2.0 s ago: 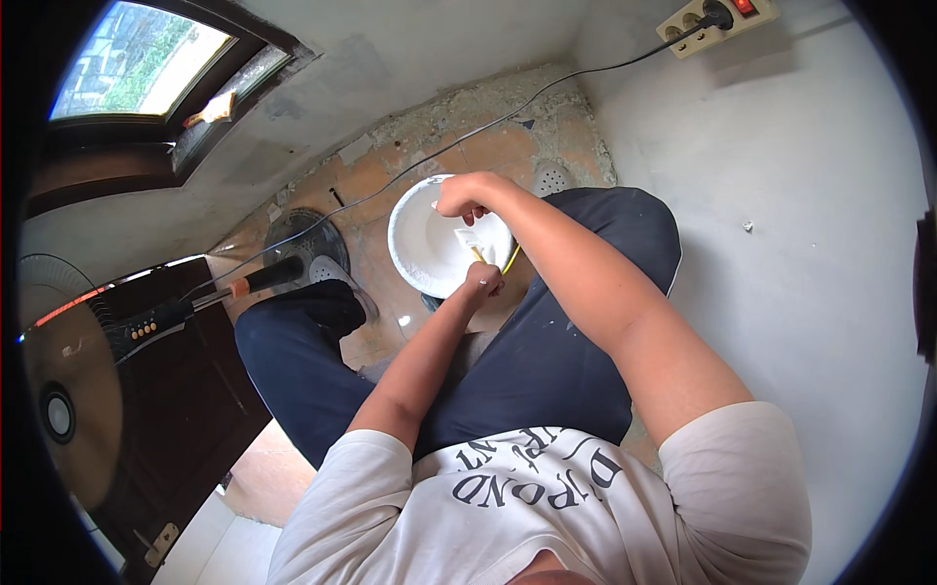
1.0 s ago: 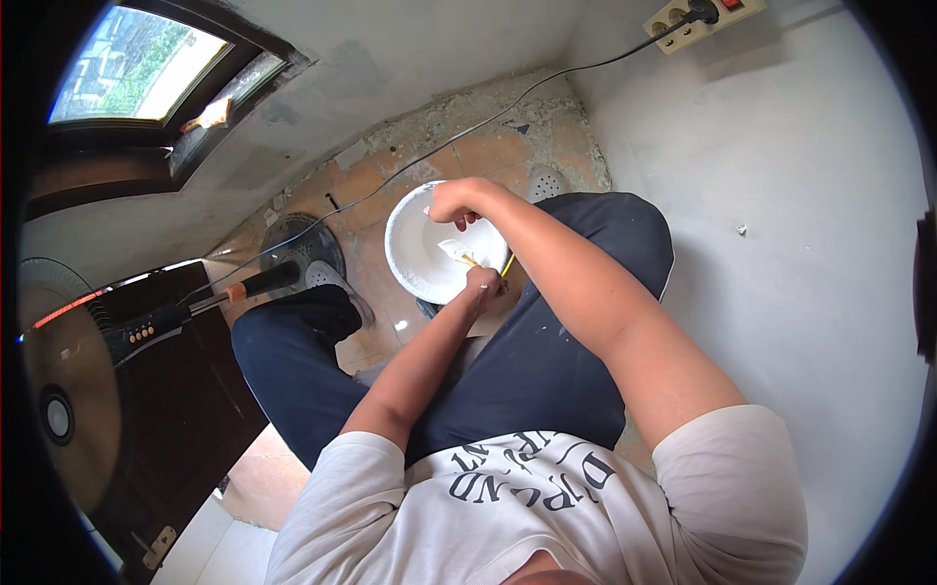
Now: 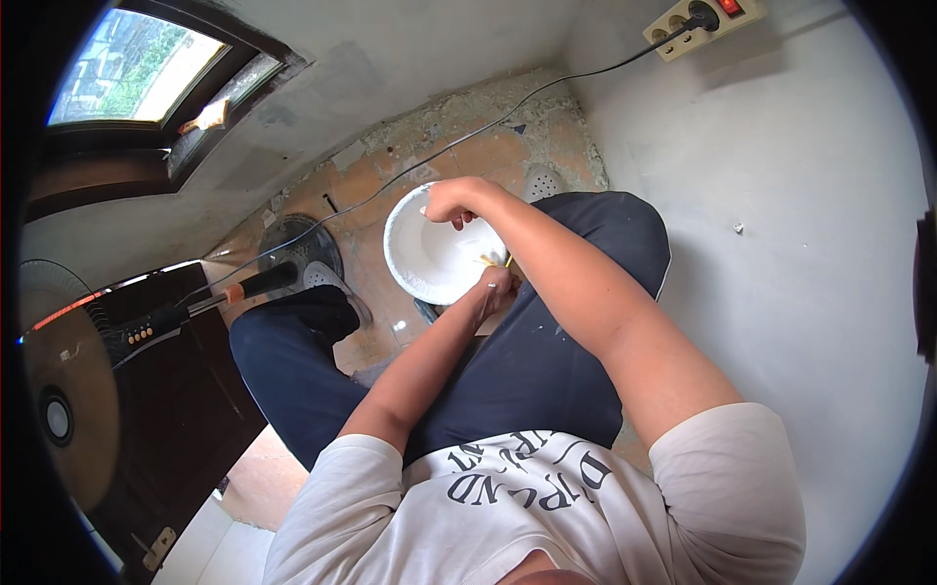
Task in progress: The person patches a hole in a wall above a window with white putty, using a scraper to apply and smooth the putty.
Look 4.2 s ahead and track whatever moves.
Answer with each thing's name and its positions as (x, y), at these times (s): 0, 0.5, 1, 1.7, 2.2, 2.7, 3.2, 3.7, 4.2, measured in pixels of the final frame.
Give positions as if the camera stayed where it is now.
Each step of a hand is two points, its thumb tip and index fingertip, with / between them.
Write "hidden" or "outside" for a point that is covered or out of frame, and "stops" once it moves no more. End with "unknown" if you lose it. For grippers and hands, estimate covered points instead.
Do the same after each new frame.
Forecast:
paintbrush coated in white paint: (486, 260) (471, 257) (489, 259) (457, 242) (461, 239) (474, 238) (447, 242) (475, 240) (444, 248)
left hand: (522, 257)/(523, 257) (513, 260)/(513, 258) (519, 259)/(519, 261) (497, 238)/(501, 242) (493, 237)/(495, 234) (303, 227)/(312, 221) (228, 207)/(234, 195) (283, 225)/(287, 210) (283, 220)/(287, 205)
right hand: (429, 213)/(455, 222) (427, 213)/(454, 223) (436, 212)/(455, 221) (465, 253)/(483, 239) (473, 244)/(484, 239) (485, 238)/(493, 239) (455, 249)/(462, 250) (479, 247)/(486, 250) (454, 253)/(456, 257)

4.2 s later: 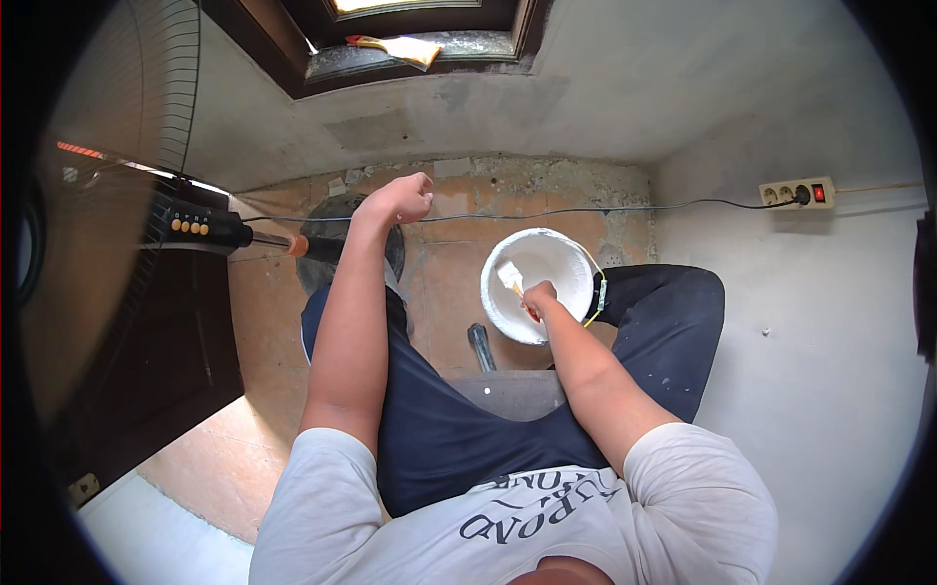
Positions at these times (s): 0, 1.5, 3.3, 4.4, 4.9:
paintbrush coated in white paint: (518, 290) (498, 236) (407, 129) (403, 123) (424, 58)
left hand: (426, 197)/(426, 184) (436, 224)/(431, 218) (418, 155)/(425, 144) (407, 139)/(414, 127) (404, 137)/(411, 124)
right hand: (526, 297)/(527, 301) (499, 247)/(497, 247) (408, 126)/(407, 144) (402, 143)/(412, 145) (428, 68)/(427, 76)

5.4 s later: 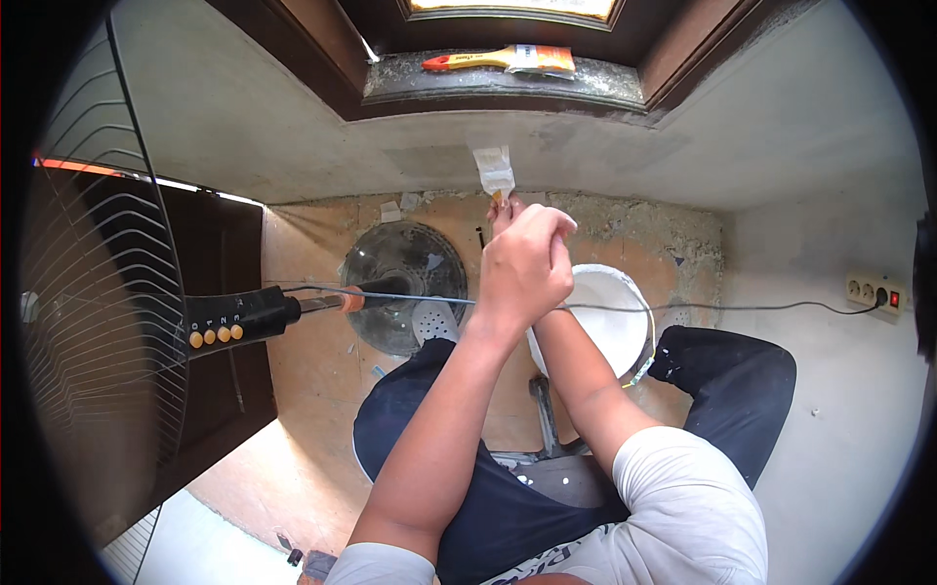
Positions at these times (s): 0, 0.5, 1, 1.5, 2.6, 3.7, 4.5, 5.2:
paintbrush coated in white paint: (498, 190) (489, 195) (500, 173) (495, 195) (494, 203) (496, 199) (490, 170) (523, 174)
left hand: (553, 235)/(564, 228) (556, 248)/(567, 239) (568, 251)/(577, 243) (562, 254)/(576, 245) (572, 258)/(583, 250) (578, 257)/(590, 246) (578, 254)/(592, 245) (587, 259)/(599, 252)
right hand: (500, 200)/(497, 207) (486, 196)/(486, 206) (505, 181)/(497, 194) (489, 203)/(489, 211) (489, 210)/(487, 211) (497, 197)/(491, 216) (491, 176)/(490, 189) (523, 181)/(512, 196)

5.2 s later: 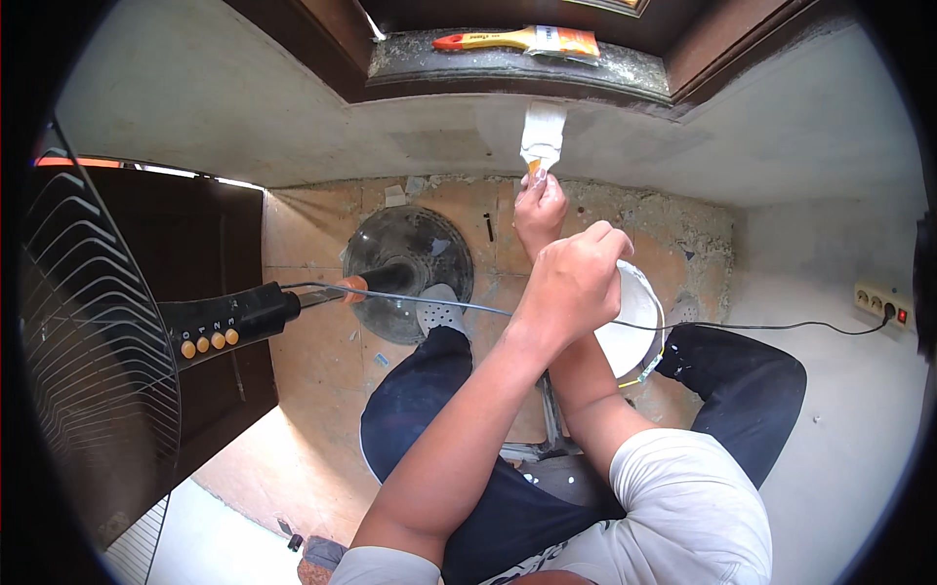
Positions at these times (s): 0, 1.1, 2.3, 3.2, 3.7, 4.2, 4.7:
paintbrush coated in white paint: (537, 162) (552, 165) (534, 169) (544, 173) (521, 151) (508, 178) (501, 149)
left hand: (607, 259)/(620, 252) (614, 267)/(626, 258) (618, 277)/(630, 268) stops
right hand: (537, 169)/(525, 184) (553, 170)/(539, 190) (535, 169)/(524, 189) (545, 171)/(537, 196) (520, 159)/(514, 173) (504, 179)/(497, 202) (503, 158)/(498, 171)

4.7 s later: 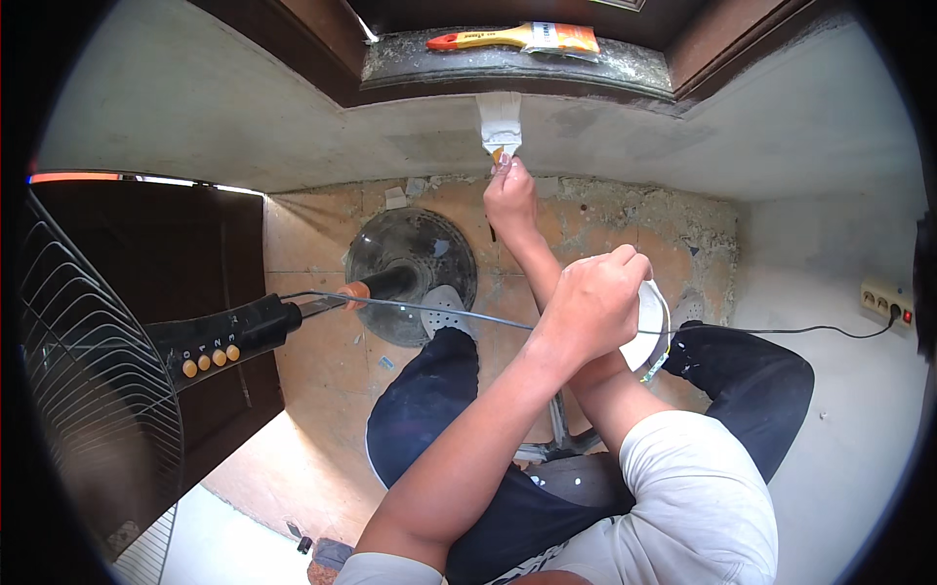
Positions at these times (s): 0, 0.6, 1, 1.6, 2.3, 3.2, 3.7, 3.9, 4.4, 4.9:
paintbrush coated in white paint: (501, 149) (520, 163) (521, 155) (516, 189) (522, 168) (543, 181) (527, 186) (523, 187) (527, 184) (579, 281)
left hand: (627, 286)/(640, 277) (628, 282)/(640, 272) (630, 286)/(643, 277) (624, 284)/(637, 272) (628, 287)/(642, 276) (624, 286)/(638, 275) (623, 286)/(637, 275) (622, 285)/(635, 274) (616, 267)/(630, 259) (549, 235)/(560, 231)
right hand: (503, 158)/(498, 172) (523, 166)/(511, 193) (522, 158)/(515, 170) (512, 188)/(508, 200) (520, 172)/(515, 179) (540, 186)/(528, 197) (522, 189)/(515, 202) (517, 197)/(516, 204) (531, 192)/(521, 206) (586, 283)/(575, 301)

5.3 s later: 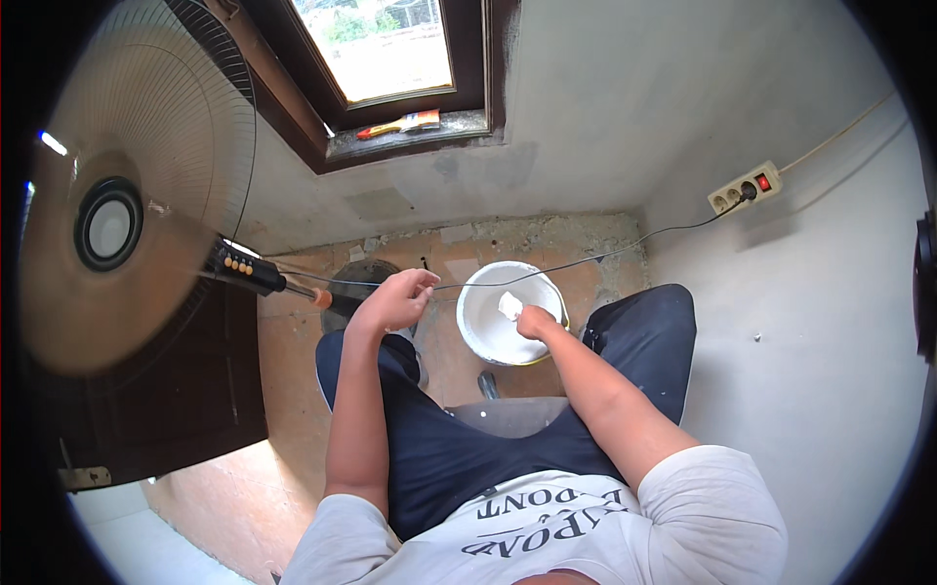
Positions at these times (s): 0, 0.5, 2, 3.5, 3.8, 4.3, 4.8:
paintbrush coated in white paint: (517, 314) (523, 330) (514, 330) (484, 332) (481, 330) (489, 328) (479, 336)
left hand: (429, 293)/(436, 285) (473, 342)/(478, 330) (472, 331)/(469, 323) (453, 323)/(449, 315) unknown
right hand: (520, 319)/(525, 323) (529, 339)/(530, 341) (520, 322)/(524, 325) (483, 345)/(483, 351) stops

